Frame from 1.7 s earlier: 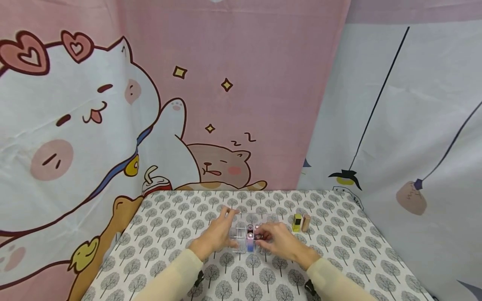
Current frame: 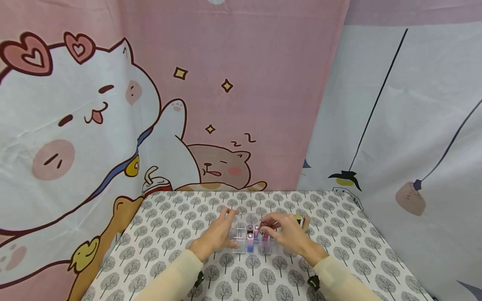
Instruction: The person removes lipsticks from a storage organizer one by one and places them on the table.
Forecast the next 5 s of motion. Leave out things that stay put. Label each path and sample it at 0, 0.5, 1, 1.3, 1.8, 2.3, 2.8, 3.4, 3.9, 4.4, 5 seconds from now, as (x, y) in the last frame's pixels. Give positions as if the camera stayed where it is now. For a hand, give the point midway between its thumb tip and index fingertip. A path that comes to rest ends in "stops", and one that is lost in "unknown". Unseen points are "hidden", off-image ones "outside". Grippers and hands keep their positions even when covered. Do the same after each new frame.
clear lipstick tube with brown cap: (263, 232) (267, 226) (271, 221) (277, 218) (288, 214) (297, 209) (304, 206) (311, 207) (316, 210) (317, 216) (316, 222)
right hand: (266, 227) (271, 222) (277, 218) (282, 214) (292, 210) (302, 203) (310, 201) (318, 200) (323, 203) (324, 209) (322, 216)

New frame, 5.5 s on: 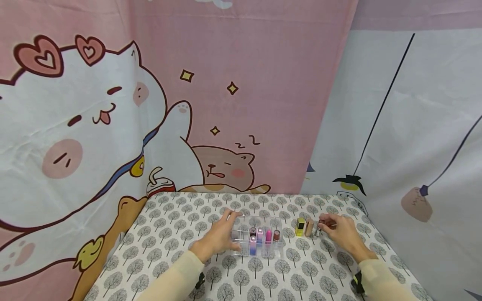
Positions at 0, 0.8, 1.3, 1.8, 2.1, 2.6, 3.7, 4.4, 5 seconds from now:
right hand: (325, 224) (324, 225) (325, 223) (325, 219) (324, 218) (319, 218) (301, 225) (288, 229) (278, 235)

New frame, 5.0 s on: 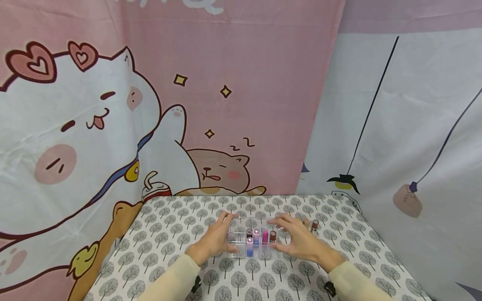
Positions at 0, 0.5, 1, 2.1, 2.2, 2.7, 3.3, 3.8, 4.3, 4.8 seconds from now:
right hand: (274, 235) (268, 238) (261, 241) (253, 243) (253, 243) (252, 241) (253, 242) (253, 242) (254, 240) (256, 238)

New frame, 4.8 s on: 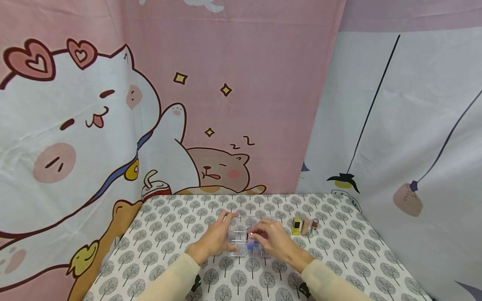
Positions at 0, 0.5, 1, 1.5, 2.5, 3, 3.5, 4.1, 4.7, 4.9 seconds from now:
pink and blue gradient lipstick: (250, 242) (251, 240) (255, 236) (261, 232) (273, 222) (281, 217) (287, 213) (299, 210) (311, 207) (315, 208)
right hand: (256, 237) (257, 234) (261, 229) (266, 226) (279, 216) (289, 210) (295, 206) (306, 203) (319, 200) (322, 200)

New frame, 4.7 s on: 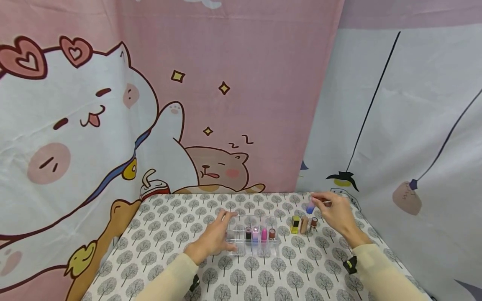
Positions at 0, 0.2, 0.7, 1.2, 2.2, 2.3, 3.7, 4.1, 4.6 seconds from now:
pink and blue gradient lipstick: (310, 207) (314, 207) (321, 209) (323, 215) (322, 225) stops
right hand: (318, 199) (321, 199) (329, 201) (331, 207) (330, 217) (330, 217) (323, 209) (316, 209) (307, 212)

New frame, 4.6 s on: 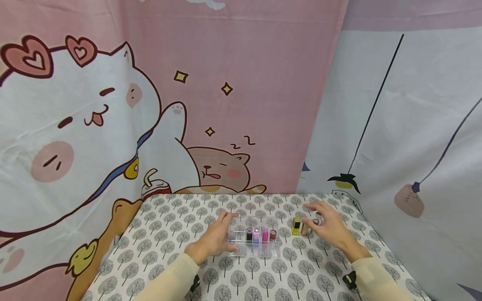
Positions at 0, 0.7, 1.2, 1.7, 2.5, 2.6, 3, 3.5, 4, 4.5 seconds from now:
right hand: (309, 213) (296, 221) (286, 227) (279, 231) (276, 234) (276, 235) (275, 236) (275, 234) (277, 233) (277, 230)

